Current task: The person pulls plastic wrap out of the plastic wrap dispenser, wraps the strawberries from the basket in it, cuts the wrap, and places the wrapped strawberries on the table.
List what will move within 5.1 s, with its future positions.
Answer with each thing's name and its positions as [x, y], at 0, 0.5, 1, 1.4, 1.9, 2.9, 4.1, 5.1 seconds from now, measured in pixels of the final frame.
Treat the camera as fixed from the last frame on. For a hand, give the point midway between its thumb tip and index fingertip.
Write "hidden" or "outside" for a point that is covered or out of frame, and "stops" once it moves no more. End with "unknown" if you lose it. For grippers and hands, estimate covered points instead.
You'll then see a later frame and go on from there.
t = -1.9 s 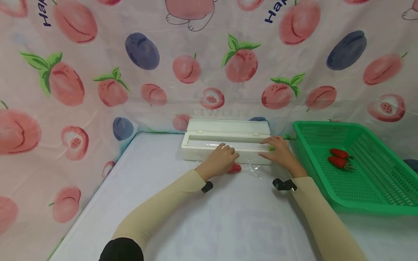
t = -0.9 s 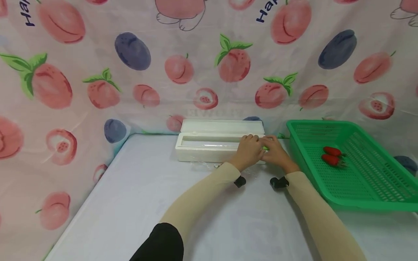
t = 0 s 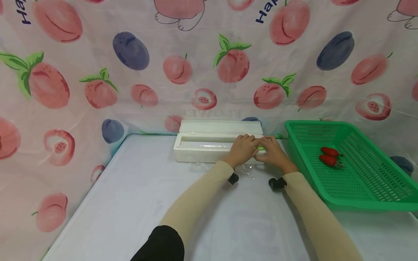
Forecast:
clear plastic wrap sheet: [240, 169] [240, 169] [240, 169] [240, 169] [240, 169] [240, 169] [240, 169] [224, 168]
green slide cutter of the dispenser: [261, 149] [256, 147] [251, 147] [244, 148] [225, 147] [208, 146] hidden [177, 145]
left hand: [260, 145] [256, 145] [251, 147] [244, 147] [226, 147] [212, 145] [183, 144] [222, 167]
right hand: [255, 149] [253, 149] [254, 149] [253, 150] [254, 150] [253, 149] [254, 149] [234, 167]

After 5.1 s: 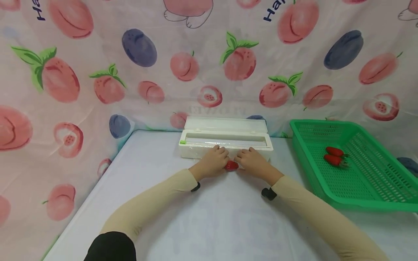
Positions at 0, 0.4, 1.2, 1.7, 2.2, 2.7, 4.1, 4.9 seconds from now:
red strawberry: [231, 166] [230, 167] [230, 187] [231, 192] [234, 189] [234, 186] stops
clear plastic wrap sheet: [231, 164] [230, 164] [228, 173] [228, 180] [231, 183] stops
left hand: [227, 164] [228, 166] [227, 188] [227, 189] [229, 186] [229, 185] [229, 182] [226, 185]
right hand: [238, 165] [236, 166] [238, 186] [238, 191] [238, 189] [236, 186] [235, 183] [234, 183]

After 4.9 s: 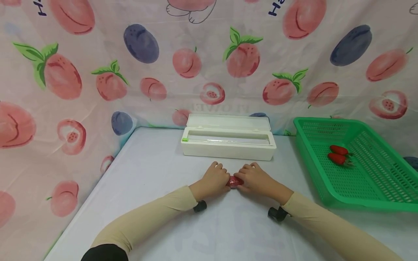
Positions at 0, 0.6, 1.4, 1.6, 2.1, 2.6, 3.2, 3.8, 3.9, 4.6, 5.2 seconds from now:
left hand: [229, 184] [231, 180] [229, 182] [228, 182] [230, 180] [231, 181] [220, 182] [223, 181] [225, 182] stops
right hand: [237, 182] [237, 178] [241, 181] [247, 181] [239, 184] [238, 180] [238, 179] [238, 179] [237, 180] [234, 182] [235, 178]

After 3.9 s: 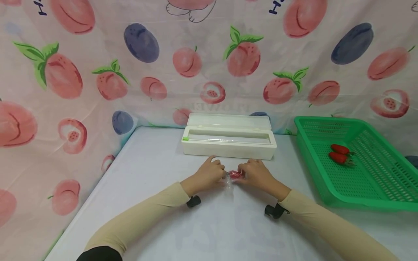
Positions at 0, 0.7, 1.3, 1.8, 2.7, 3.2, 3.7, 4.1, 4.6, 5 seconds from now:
red strawberry: [235, 175] [236, 174] [230, 176] [233, 174] [224, 167] [206, 158] [181, 157] [166, 155] [157, 158] [152, 163]
clear plastic wrap sheet: [231, 178] [236, 176] [230, 177] [233, 174] [224, 167] [206, 158] [180, 157] [166, 155] [157, 158] [152, 163]
left hand: [226, 181] [230, 179] [227, 179] [228, 174] [218, 166] [204, 159] [179, 159] [165, 158] [155, 160] [152, 164]
right hand: [237, 179] [234, 181] [235, 177] [235, 177] [231, 167] [213, 161] [190, 158] [177, 155] [165, 159] [159, 163]

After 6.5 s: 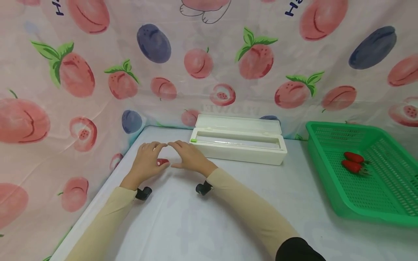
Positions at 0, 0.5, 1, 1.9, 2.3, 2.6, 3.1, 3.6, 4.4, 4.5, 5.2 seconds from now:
left hand: [170, 154] [200, 143] [219, 143] [217, 147] [218, 145] [219, 141] [209, 138] [206, 137] [205, 134] [205, 136] [201, 133]
right hand: [172, 155] [207, 144] [245, 142] [265, 152] [265, 150] [264, 144] [271, 142] [277, 144] [280, 137] [281, 137] [283, 134]

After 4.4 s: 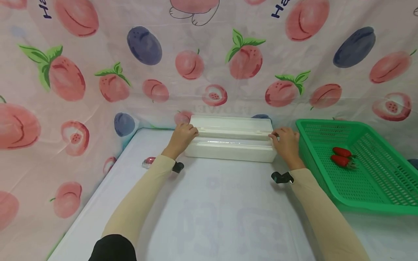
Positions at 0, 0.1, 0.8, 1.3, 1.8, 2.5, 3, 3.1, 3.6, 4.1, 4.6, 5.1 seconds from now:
clear plastic wrap sheet: [233, 139] [233, 139] [232, 138] [232, 137] [234, 134] [234, 133] [235, 131] [235, 131] [237, 131] [237, 134] [236, 160] [234, 178]
left hand: [199, 134] [199, 136] [194, 133] [192, 129] [191, 126] [188, 123] [186, 120] [186, 120] [186, 119] [185, 124] [188, 170] [187, 195]
right hand: [271, 135] [272, 135] [274, 132] [276, 130] [280, 127] [284, 123] [287, 120] [288, 120] [291, 119] [295, 123] [295, 160] [283, 193]

